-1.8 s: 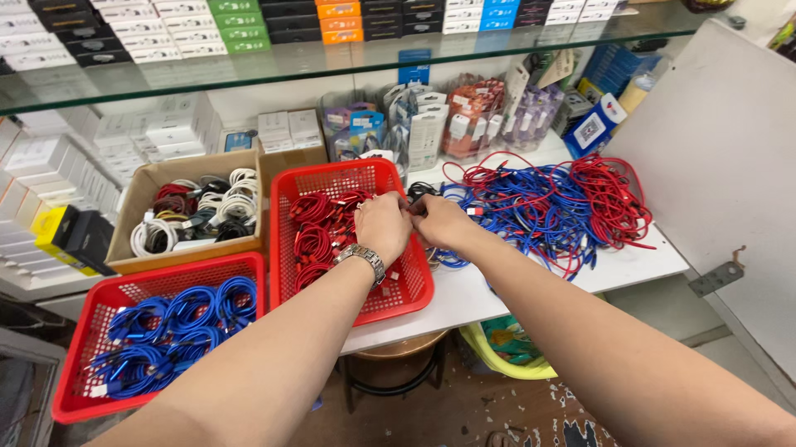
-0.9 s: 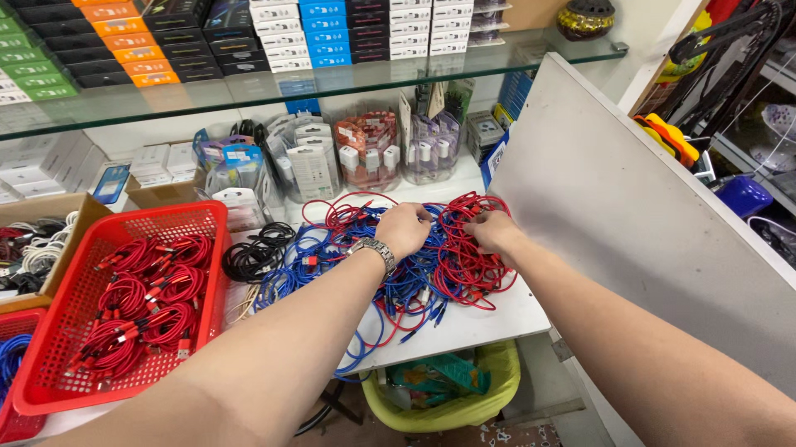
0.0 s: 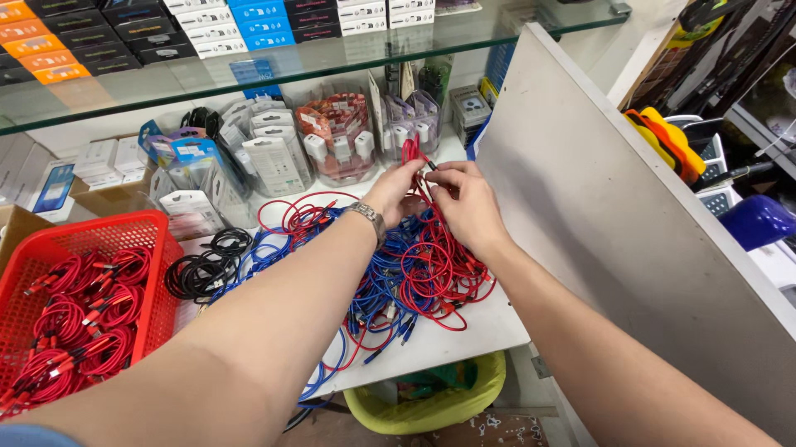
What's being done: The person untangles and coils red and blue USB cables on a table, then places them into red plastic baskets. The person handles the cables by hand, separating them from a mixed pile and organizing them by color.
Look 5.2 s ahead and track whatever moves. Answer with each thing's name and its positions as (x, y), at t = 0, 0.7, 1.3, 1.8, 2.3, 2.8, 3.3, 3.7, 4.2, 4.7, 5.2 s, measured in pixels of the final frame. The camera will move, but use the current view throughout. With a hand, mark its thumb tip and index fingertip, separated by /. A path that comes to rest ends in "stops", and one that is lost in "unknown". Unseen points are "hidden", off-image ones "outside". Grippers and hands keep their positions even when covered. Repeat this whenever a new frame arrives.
red USB cable: (417, 174) (353, 172) (304, 201) (188, 253) (187, 281) (203, 217) (235, 220) (291, 272) (233, 287) (286, 323) (224, 383)
left hand: (419, 161)/(420, 171) (317, 190)/(325, 194) (284, 148)/(294, 153) (150, 172)/(178, 183) (40, 223)/(58, 231) (140, 215)/(213, 214) (248, 250)/(266, 249) (232, 289)/(264, 285) (212, 228)/(236, 223) (186, 312)/(215, 312) (222, 299)/(244, 301)
right hand: (440, 190)/(435, 180) (454, 126)/(453, 132) (310, 244)/(319, 238) (281, 281)/(298, 239) (221, 282)/(228, 280) (215, 211)/(209, 211) (266, 214)/(279, 207) (379, 166)/(386, 160) (236, 335)/(233, 332) (414, 296)/(423, 281) (247, 399)/(219, 406)

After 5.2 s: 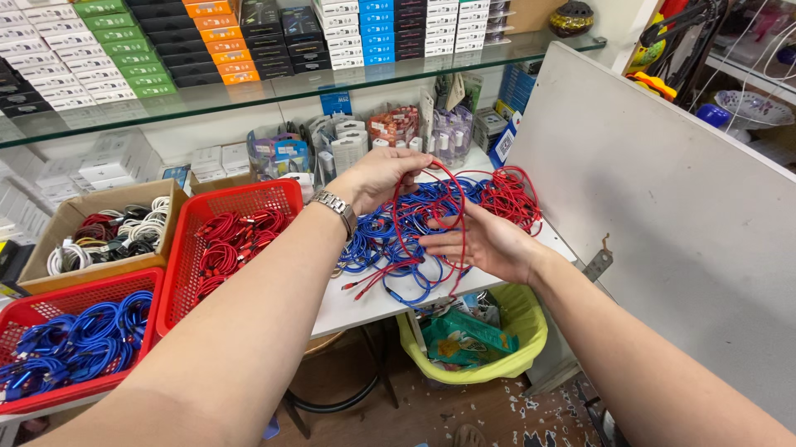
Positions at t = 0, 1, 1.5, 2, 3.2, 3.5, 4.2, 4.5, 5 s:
red USB cable: (429, 211) (443, 191) (441, 187) (422, 187) (390, 120) (396, 150) (395, 153) (395, 152) (385, 180)
left hand: (429, 158)/(435, 166) (425, 169)/(420, 181) (441, 171)/(433, 188) (423, 172)/(422, 192) (360, 153)/(372, 165) (384, 100)/(400, 120) (382, 150)/(397, 189) (385, 105)/(407, 115) (380, 151)/(400, 159)
right hand: (462, 199)/(428, 224) (510, 205)/(509, 223) (489, 164)/(480, 177) (454, 169)/(448, 182) (432, 76)/(423, 92) (440, 115)/(440, 128) (439, 98)/(429, 113) (428, 171)/(430, 179) (408, 218)/(401, 237)

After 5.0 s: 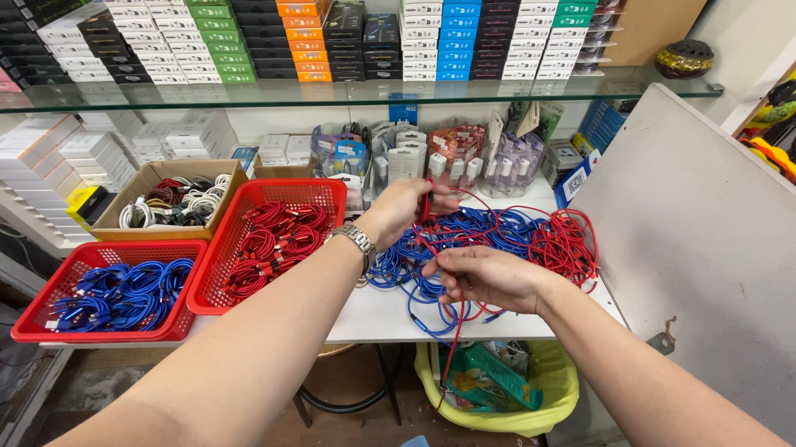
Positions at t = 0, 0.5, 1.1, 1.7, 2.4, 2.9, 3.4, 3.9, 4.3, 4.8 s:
red USB cable: (427, 211) (433, 189) (467, 206) (476, 214) (468, 161) (463, 224) (451, 175) (475, 212) (485, 210) (477, 199)
left hand: (428, 179)/(448, 190) (429, 153)/(444, 159) (466, 169)/(483, 189) (476, 196)/(474, 224) (459, 128)/(479, 134) (477, 192)/(470, 217) (461, 149)/(471, 164) (492, 183)/(486, 197) (494, 192)/(496, 199) (468, 200)/(470, 192)
right hand: (440, 258)/(430, 275) (490, 252)/(477, 273) (530, 199)/(522, 210) (494, 211)/(478, 228) (483, 243)/(467, 252) (533, 197)/(528, 206) (457, 232)/(446, 230) (502, 185)/(499, 184) (508, 189)/(507, 189) (503, 181)/(507, 176)

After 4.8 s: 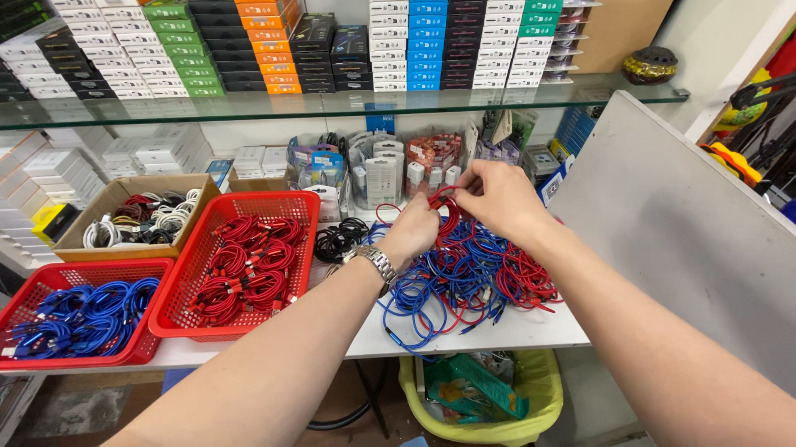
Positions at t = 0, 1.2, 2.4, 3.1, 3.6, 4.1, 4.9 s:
red USB cable: (444, 211) (316, 245) (273, 253) stops
blue USB cable: hidden hidden hidden hidden hidden (468, 244) (515, 210)
left hand: (433, 213)/(436, 205) (303, 244)/(314, 241) (250, 239)/(247, 233) (352, 201)/(354, 203) (464, 222)/(460, 224) (454, 236)/(458, 238) (501, 214)/(498, 220)
right hand: (462, 195)/(466, 190) (329, 238)/(327, 234) (275, 252)/(290, 241) (350, 218)/(362, 211) (500, 245)/(502, 240) (482, 264)/(487, 250) (542, 181)/(539, 188)

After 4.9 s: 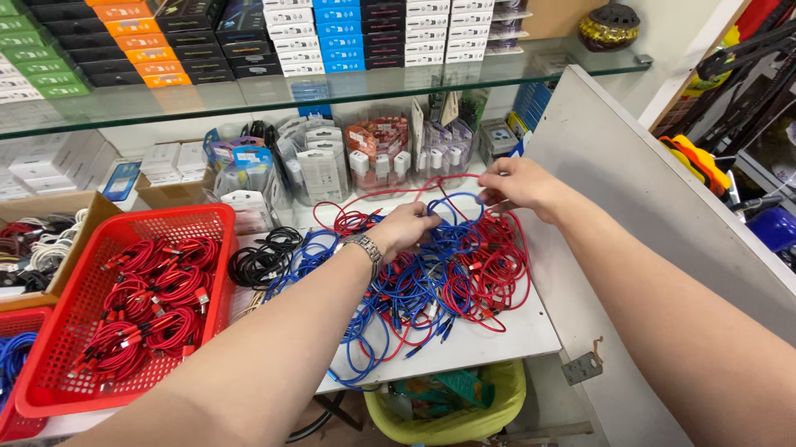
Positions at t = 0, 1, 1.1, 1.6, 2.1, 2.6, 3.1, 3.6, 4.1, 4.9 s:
blue USB cable: (455, 214) (320, 190) (300, 186) (383, 177) (373, 169) (381, 204) (301, 213) (347, 240) (332, 246) (310, 247)
left hand: (440, 220)/(438, 224) (319, 168)/(356, 167) (300, 170)/(334, 160) (305, 225)/(310, 232) (329, 243)/(332, 243) (377, 223)/(359, 163) (252, 190)/(262, 188) (341, 206)/(356, 218) (320, 199)/(335, 216) (301, 196)/(320, 208)
right hand: (483, 179)/(481, 186) (380, 249)/(374, 215) (361, 258)/(356, 256) (428, 169)/(427, 187) (439, 141)/(422, 167) (400, 196)/(396, 222) (429, 229)/(427, 248) (367, 263)/(366, 282) (476, 368)/(475, 383) (342, 233)/(335, 248)

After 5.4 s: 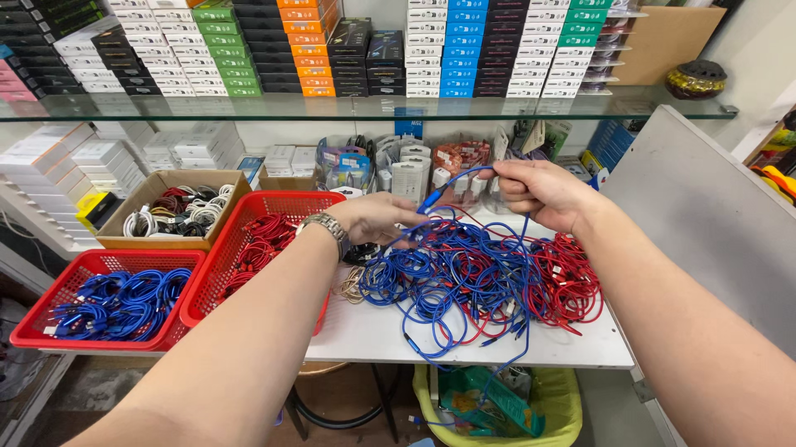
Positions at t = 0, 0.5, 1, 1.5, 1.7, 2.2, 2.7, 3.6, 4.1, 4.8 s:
blue USB cable: (438, 196) (447, 206) (415, 210) (408, 215) (438, 217) (448, 204) (433, 205) (384, 210) (402, 206) (442, 178)
left hand: (425, 221)/(430, 223) (455, 183)/(462, 193) (403, 174)/(407, 181) (418, 189)/(413, 201) (447, 201)/(456, 205) (415, 250)/(416, 269) (449, 212)/(448, 211) (398, 181)/(407, 191) (407, 166)/(418, 175) (429, 143)/(454, 146)
right hand: (499, 164)/(484, 178) (484, 183)/(473, 198) (509, 236)/(512, 255) (534, 255)/(529, 256) (473, 208)/(463, 214) (512, 151)/(501, 158) (453, 175)/(445, 187) (427, 236)/(416, 254) (420, 279)/(404, 296) (435, 235)/(416, 252)

